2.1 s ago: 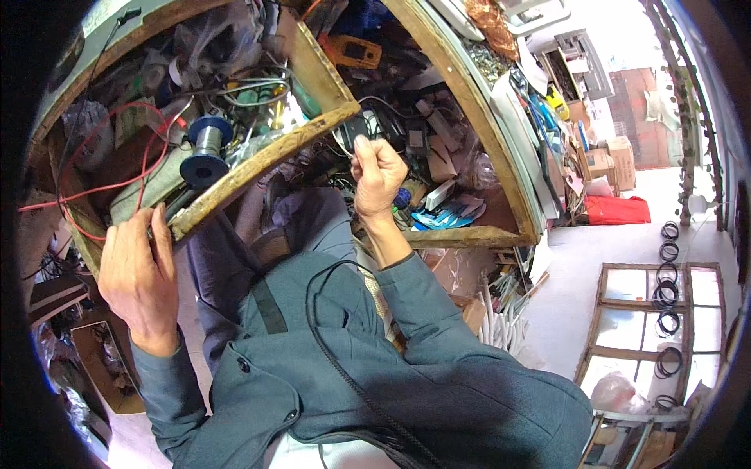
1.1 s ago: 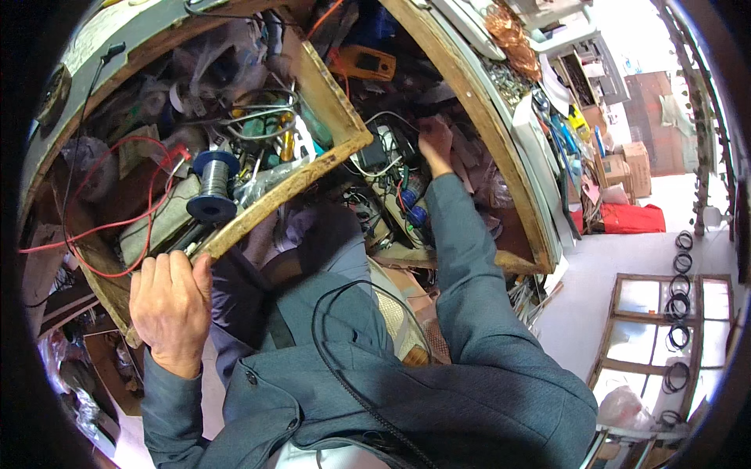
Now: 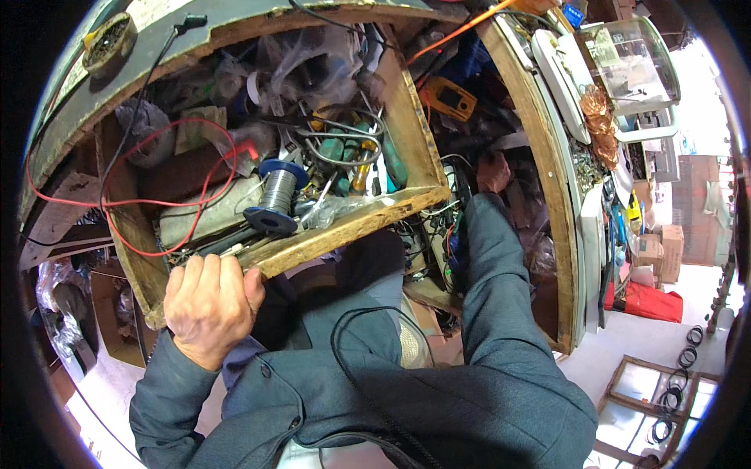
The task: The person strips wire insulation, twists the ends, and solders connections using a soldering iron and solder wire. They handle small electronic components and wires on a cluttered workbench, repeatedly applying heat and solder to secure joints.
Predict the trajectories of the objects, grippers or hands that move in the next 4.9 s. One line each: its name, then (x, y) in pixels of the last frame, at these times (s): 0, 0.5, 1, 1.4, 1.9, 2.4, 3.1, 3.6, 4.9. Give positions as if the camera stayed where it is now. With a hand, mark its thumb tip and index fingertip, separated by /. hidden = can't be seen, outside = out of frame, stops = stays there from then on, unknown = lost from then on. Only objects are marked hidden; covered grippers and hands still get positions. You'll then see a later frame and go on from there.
red electrical tape roll: hidden (490, 161) (450, 206) (315, 304) (288, 293) (301, 283) (291, 293) (291, 304) (346, 110)
left hand: (251, 266)/(228, 282) (254, 257)/(232, 271) (261, 250)/(237, 264) (313, 328)/(311, 279) (284, 295)/(288, 276) (298, 289)/(298, 273) (296, 283)/(303, 268) (296, 294)/(307, 280) (235, 290)/(231, 269)
right hand: (483, 154)/(490, 151) (502, 161)/(501, 152) (469, 211)/(464, 173) (312, 336)/(310, 313) (296, 302)/(300, 285) (302, 289)/(316, 290) (300, 286)/(305, 283) (307, 293)/(306, 280) (370, 101)/(353, 81)

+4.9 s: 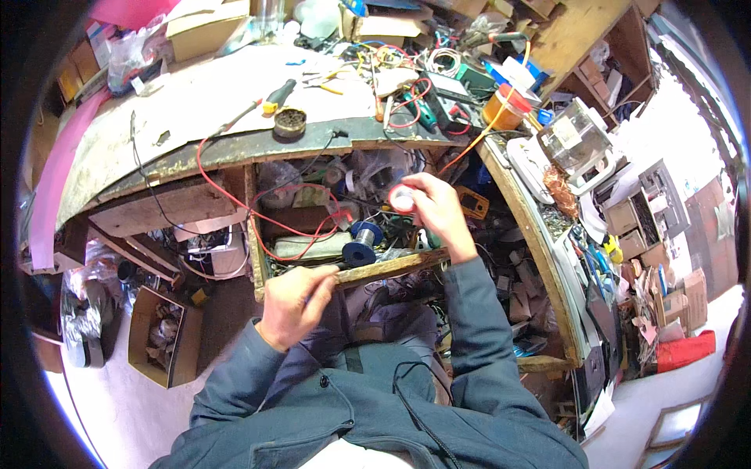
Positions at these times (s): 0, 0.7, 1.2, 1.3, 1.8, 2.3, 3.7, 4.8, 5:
red electrical tape roll: (402, 198) (378, 197) stops
gray multimeter probe with red tip and red cable: hidden hidden hidden hidden hidden hidden (445, 38) (386, 188) (354, 183)
gray multimeter probe with black tip: hidden hidden hidden hidden hidden hidden (491, 37) (436, 170) (477, 177)
left hand: (331, 285)/(334, 270) (318, 275)/(324, 268) (319, 275)/(324, 270) (324, 274)/(328, 269) (320, 273)/(322, 266) (323, 277)/(328, 271) (318, 270)/(322, 265) (326, 188)/(349, 180) (325, 199)/(332, 185)
right hand: (414, 194)/(404, 183) (453, 179)/(457, 173) (431, 202)/(431, 201) (434, 210)/(434, 210) (377, 134)/(396, 129) (453, 50)/(462, 60) (477, 24)/(478, 28) (481, 193)/(467, 184) (500, 205)/(490, 191)

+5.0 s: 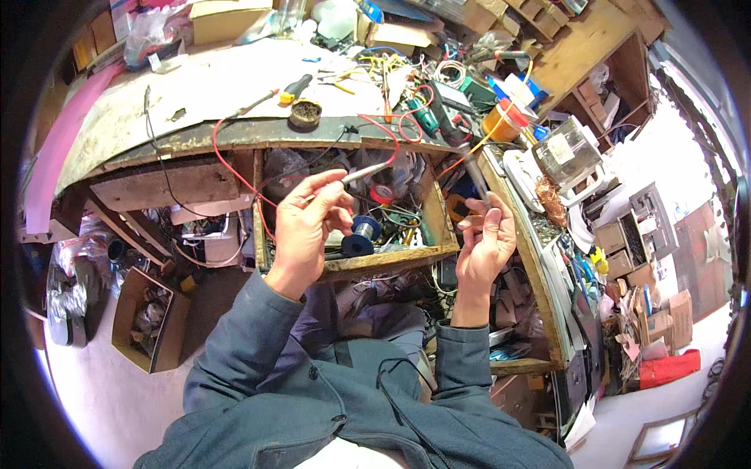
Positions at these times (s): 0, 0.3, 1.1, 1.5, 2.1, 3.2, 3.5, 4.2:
red test lead with plug: (258, 195) (258, 195) (258, 195) (273, 208) (262, 196) (277, 177) (284, 194) (357, 231)
gray multimeter probe with red tip and red cable: (364, 174) (390, 236) (395, 217) (429, 230) (424, 228) (415, 221) (427, 207) (422, 194)
gray multimeter probe with black tip: (476, 179) (385, 256) (399, 224) (424, 239) (417, 244) (412, 235) (419, 220) (411, 213)
left hand: (336, 185)/(343, 174) (369, 252)/(381, 237) (375, 268)/(383, 233) (266, 116)/(262, 114) (235, 93)/(232, 86) (343, 218)/(347, 213) (345, 213)/(354, 208) (355, 194)/(362, 185)
right hand: (495, 207)/(487, 194) (423, 231)/(414, 233) (397, 222)/(381, 228) (446, 221)/(434, 220) (436, 218)/(427, 219) (426, 213)/(421, 213) (439, 204)/(432, 198) (433, 199)/(427, 186)

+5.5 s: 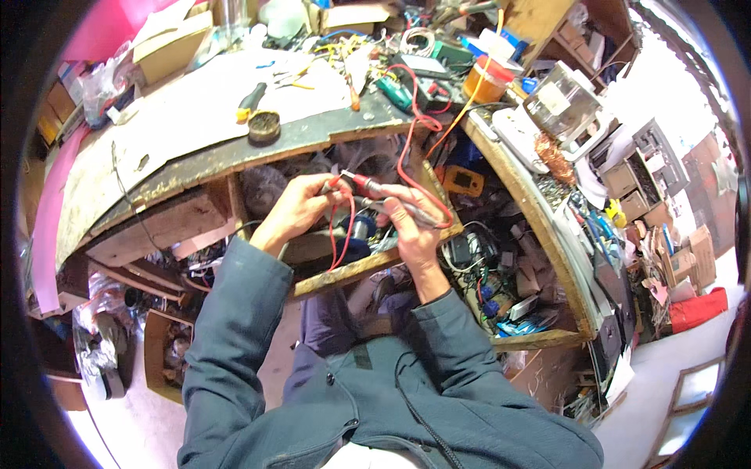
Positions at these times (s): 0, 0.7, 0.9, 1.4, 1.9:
gray multimeter probe with red tip and red cable: (381, 190) (434, 150) (461, 86) (460, 76) (455, 78)
gray multimeter probe with black tip: (380, 206) (464, 183) (468, 112) hidden hidden
right hand: (388, 200)/(382, 189) (437, 158)/(428, 144) (451, 84)/(447, 80) (451, 90)/(444, 85) (452, 88)/(442, 86)

